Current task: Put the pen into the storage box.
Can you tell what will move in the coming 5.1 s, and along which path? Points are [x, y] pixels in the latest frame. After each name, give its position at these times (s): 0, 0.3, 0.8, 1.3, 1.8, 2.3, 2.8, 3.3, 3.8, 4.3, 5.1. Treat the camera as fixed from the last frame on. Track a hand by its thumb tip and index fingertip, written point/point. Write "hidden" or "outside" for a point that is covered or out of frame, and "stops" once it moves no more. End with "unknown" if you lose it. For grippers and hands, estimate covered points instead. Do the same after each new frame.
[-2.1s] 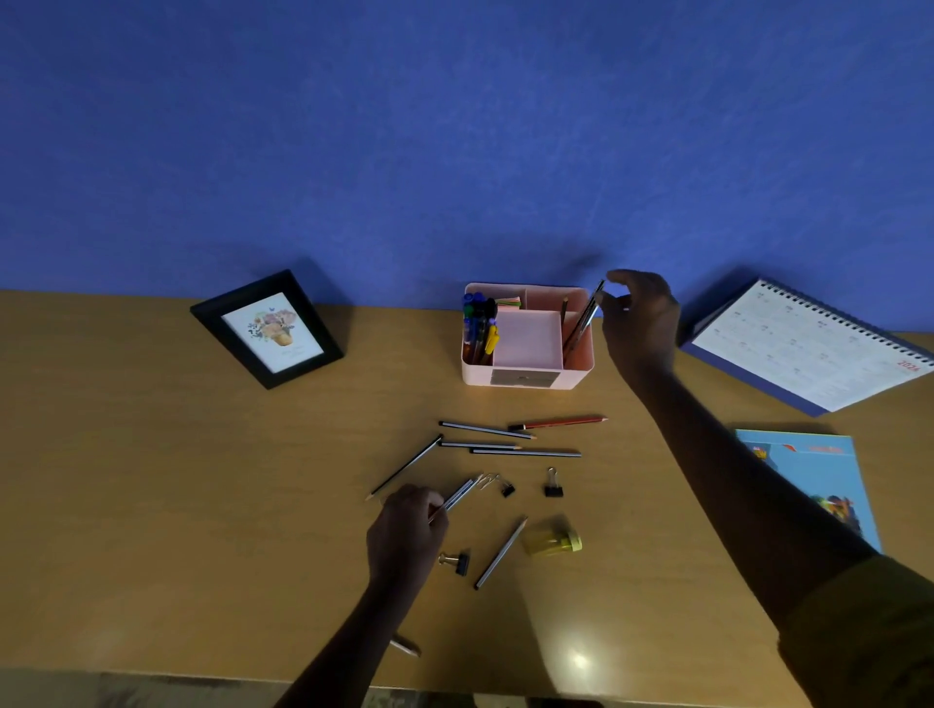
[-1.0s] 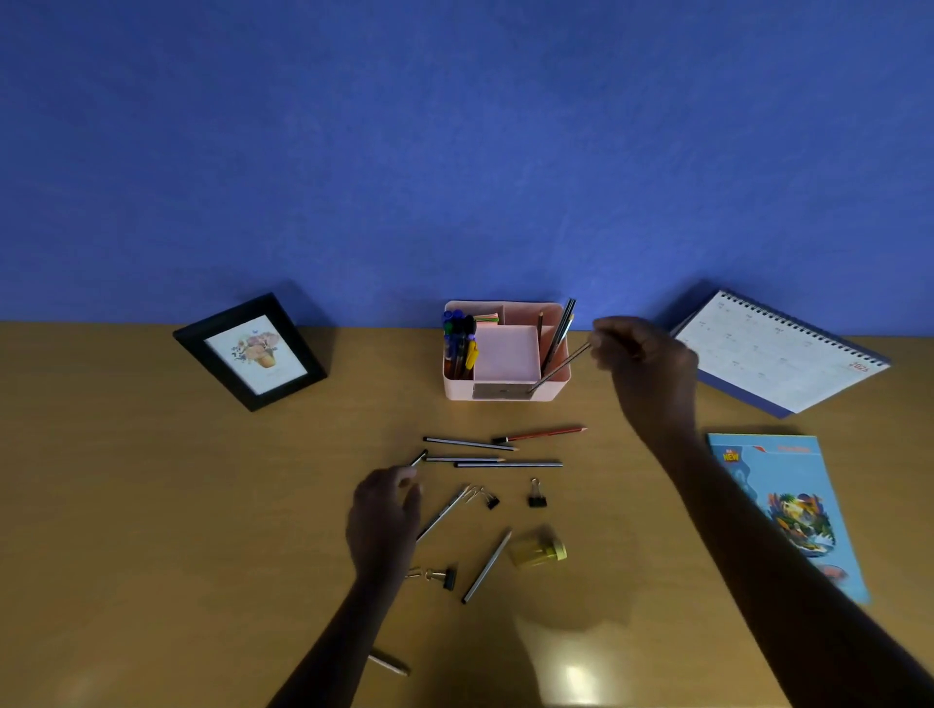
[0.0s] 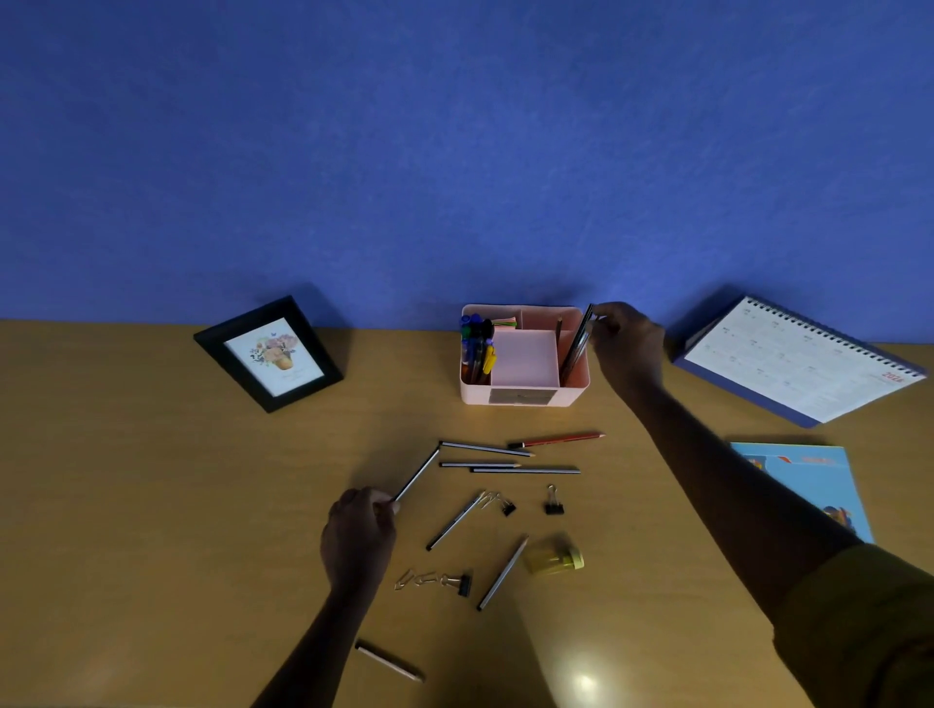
striped pencil: [413, 479] [428, 453] [509, 459] [599, 395] [596, 338] [586, 327] hidden hidden hidden hidden hidden
striped pencil: [525, 470] [525, 470] [525, 470] [525, 470] [525, 470] [552, 434] [584, 401] [619, 357] [616, 323] [607, 321] hidden
striped pencil: [486, 448] [486, 448] [486, 448] [486, 448] [486, 448] [486, 448] [486, 448] [486, 448] [486, 448] [519, 429] [577, 407]
left hand: [390, 509]/[390, 506] [409, 487]/[413, 481] [474, 459]/[485, 449] [509, 440]/[497, 414] [482, 481]/[482, 466] [483, 476]/[482, 476] [487, 459]/[493, 458] [510, 428]/[514, 422] [472, 456]/[477, 445] [470, 460]/[474, 454] [508, 441]/[507, 437]
right hand: [601, 319]/[598, 310] [590, 343]/[592, 331] [531, 439]/[525, 432] [580, 395]/[577, 391] [594, 348]/[599, 356] [582, 346]/[583, 352] [592, 403]/[589, 406] [626, 340]/[619, 334] [604, 305]/[601, 308] [599, 328]/[596, 333] [566, 404]/[571, 395]

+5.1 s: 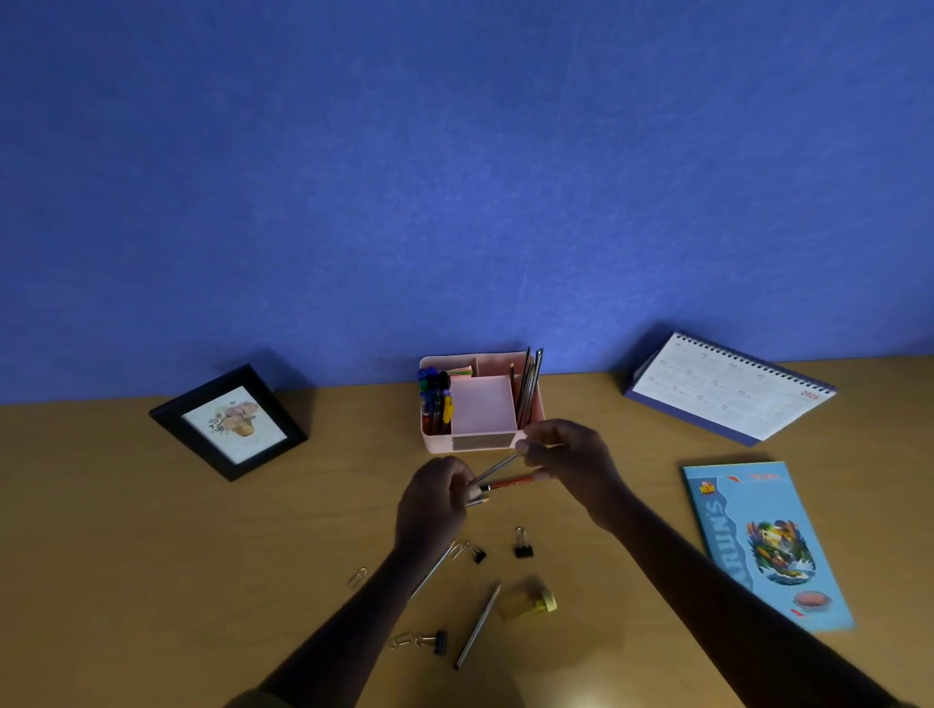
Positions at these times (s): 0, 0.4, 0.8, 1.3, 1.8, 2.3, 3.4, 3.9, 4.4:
striped pencil: [495, 469] [516, 451] [550, 379] [529, 389] hidden hidden hidden hidden hidden
striped pencil: [477, 501] [477, 501] [463, 505] [463, 507] [483, 483] [524, 430] [532, 392] hidden hidden
red pencil: [515, 480] [515, 480] [515, 480] [515, 480] [515, 480] [515, 480] [525, 478] [536, 469] [546, 409]
left hand: [472, 488]/[470, 485] [490, 471]/[484, 466] [446, 514]/[446, 509] [439, 517]/[439, 518] [466, 500]/[464, 494] [514, 453]/[509, 446] [487, 490]/[485, 479] [498, 482]/[497, 478] [504, 457]/[501, 445]
right hand: [521, 448]/[525, 438] [540, 413]/[535, 408] [579, 345]/[575, 340] [542, 375]/[539, 372] [545, 390]/[547, 388] [545, 404]/[540, 402] [547, 381]/[545, 382] [561, 439]/[573, 434] [586, 379]/[580, 379]

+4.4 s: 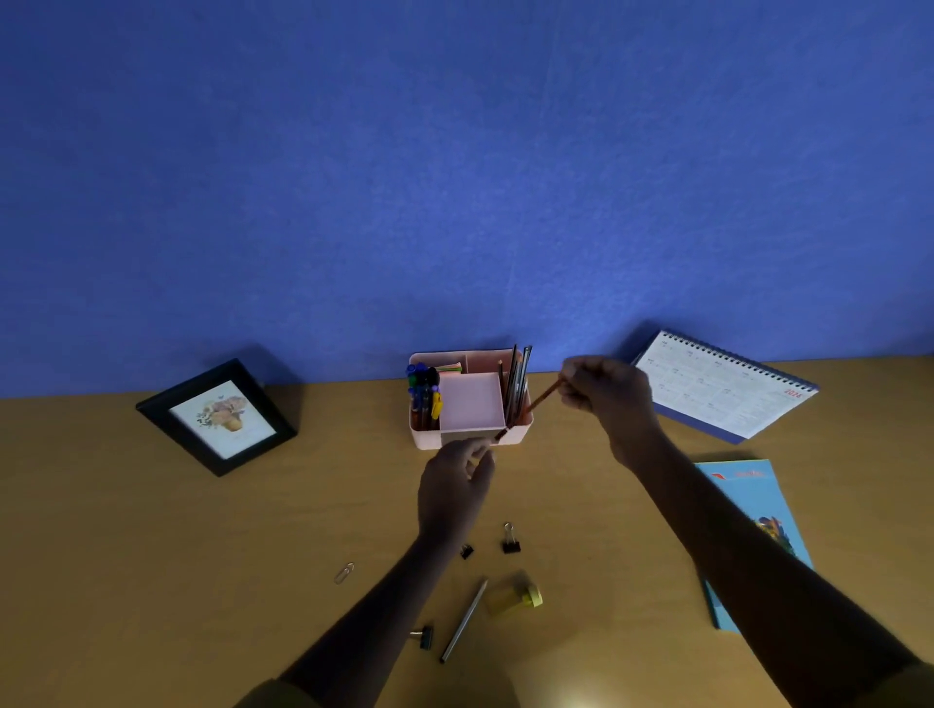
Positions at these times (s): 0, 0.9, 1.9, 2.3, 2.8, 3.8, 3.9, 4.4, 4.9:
striped pencil: [464, 620] [464, 620] [473, 571] [490, 523] [529, 394] hidden hidden hidden hidden
striped pencil: [410, 577] [410, 577] [410, 577] [410, 577] [429, 553] [444, 516] [456, 507] [486, 462] [517, 399]
left hand: [491, 452]/[488, 441] [414, 533]/[417, 531] [470, 586]/[467, 578] [490, 532]/[484, 524] [420, 562]/[414, 553] [439, 537]/[439, 533] [451, 528]/[452, 525] [448, 524]/[448, 518] [384, 586]/[384, 588]
right hand: [572, 375]/[567, 375] [533, 373]/[542, 363] [507, 552]/[508, 543] [502, 506]/[500, 504] [543, 368]/[543, 375] [497, 472]/[497, 468] [484, 490]/[483, 484] [507, 434]/[505, 434] [533, 379]/[532, 393]

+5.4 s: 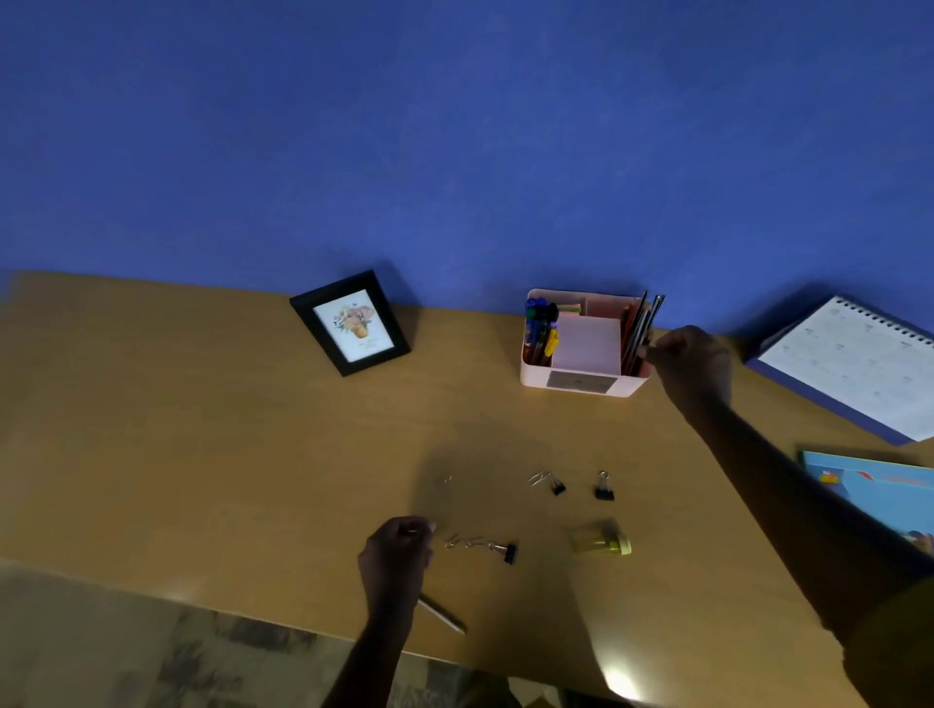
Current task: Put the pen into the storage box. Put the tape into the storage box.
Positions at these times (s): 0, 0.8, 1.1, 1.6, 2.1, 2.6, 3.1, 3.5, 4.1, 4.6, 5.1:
short striped pencil: [441, 613] [394, 642] [426, 620] [526, 532] [666, 341] [649, 345] hidden hidden hidden hidden hidden
yellow tape pack: [603, 542] [603, 542] [603, 542] [603, 542] [603, 542] [603, 542] [603, 542] [591, 542] [597, 483] [605, 358] [610, 339]
left hand: [431, 527]/[431, 530] [430, 604]/[433, 627] [457, 588]/[467, 600] [536, 518]/[539, 518] [537, 527]/[537, 528] [526, 518]/[526, 520] [521, 526]/[523, 524] [551, 553]/[553, 549] [588, 489]/[589, 475] [616, 363]/[628, 377] [608, 342]/[617, 368]
right hand: [643, 348]/[657, 354] [480, 618]/[484, 623] [486, 595]/[488, 592] [572, 486]/[568, 476] [680, 320]/[674, 318] [646, 337]/[637, 347] [632, 395]/[633, 388] [601, 569]/[588, 526] [589, 491]/[600, 475] [609, 377]/[614, 355] [618, 353]/[618, 340]

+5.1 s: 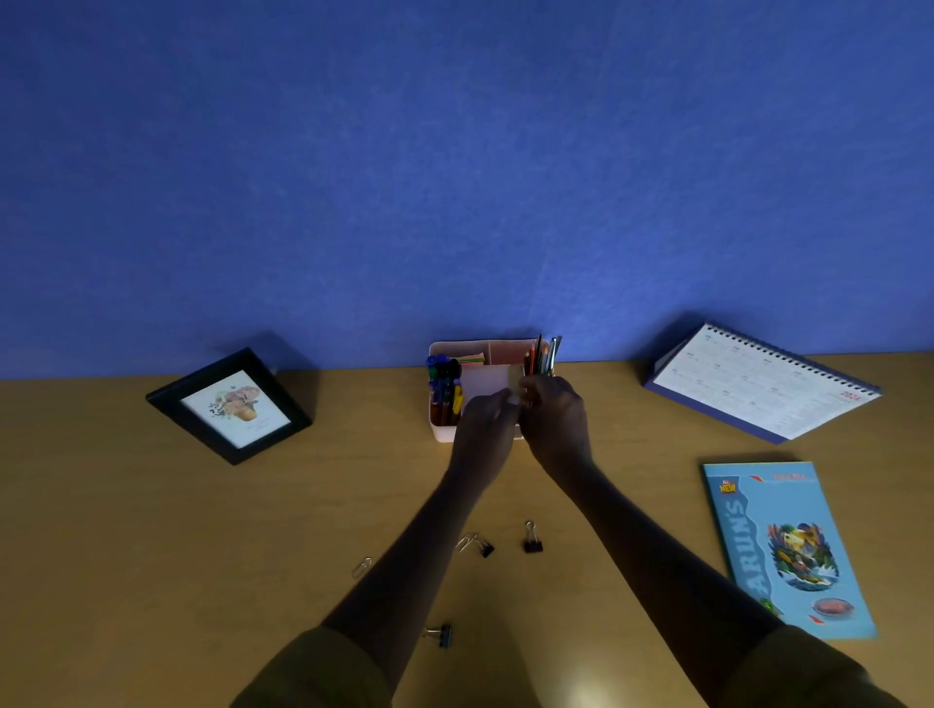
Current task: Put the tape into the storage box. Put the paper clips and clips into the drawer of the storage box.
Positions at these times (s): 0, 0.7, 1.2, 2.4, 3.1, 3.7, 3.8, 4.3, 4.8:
black binder clip: [533, 543] [533, 543] [533, 543] [533, 543] [533, 543] [527, 548] [531, 535] [494, 462] [491, 469]
small black binder clip: [485, 547] [485, 547] [485, 547] [485, 547] [485, 547] [493, 558] [496, 563] hidden hidden
translucent grey storage box drawer: [495, 431] [495, 431] [495, 431] [498, 456] [486, 464] stops
left hand: [514, 395]/[526, 419] [504, 413]/[512, 411] [472, 481]/[461, 420] [467, 483]/[463, 420] [480, 548]/[474, 535] [497, 565]/[494, 559] [499, 568]/[497, 560] [501, 594]/[502, 580] [485, 530]/[482, 521]
right hand: [526, 400]/[525, 388] [519, 415]/[533, 389] [498, 499]/[502, 447] [493, 516]/[497, 465] [549, 540]/[541, 532] [535, 557]/[533, 549] [537, 549]/[535, 537] [505, 464]/[503, 456] [497, 470]/[490, 463]

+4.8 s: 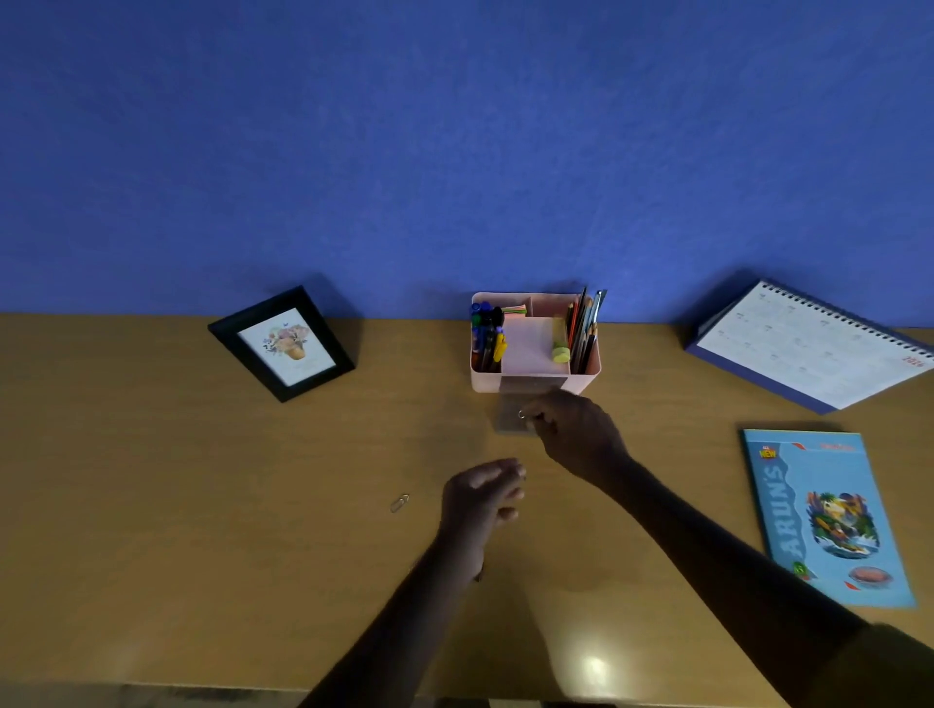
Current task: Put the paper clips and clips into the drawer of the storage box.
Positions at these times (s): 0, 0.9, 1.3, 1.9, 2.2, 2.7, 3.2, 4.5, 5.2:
black binder clip: [479, 572] [477, 568] [476, 567] [495, 516] [518, 465] [517, 413] [521, 412] hidden hidden
translucent grey storage box drawer: [515, 412] [515, 412] [515, 412] [515, 412] [515, 412] [515, 412] [515, 412] [533, 387] [532, 383]
left hand: [523, 470]/[519, 463] [493, 572]/[484, 546] [483, 573]/[481, 548] [502, 520]/[494, 504] [519, 478]/[511, 458] [511, 448]/[491, 412] [489, 430]/[488, 427] [460, 385]/[501, 398] [485, 374]/[493, 392]
right hand: [535, 418]/[528, 412] [515, 408]/[514, 392] [518, 410]/[518, 412] [522, 467]/[521, 467] [520, 469]/[519, 466] [531, 399]/[537, 395] [548, 395]/[543, 404] [579, 384]/[546, 401] [573, 392]/[537, 396]

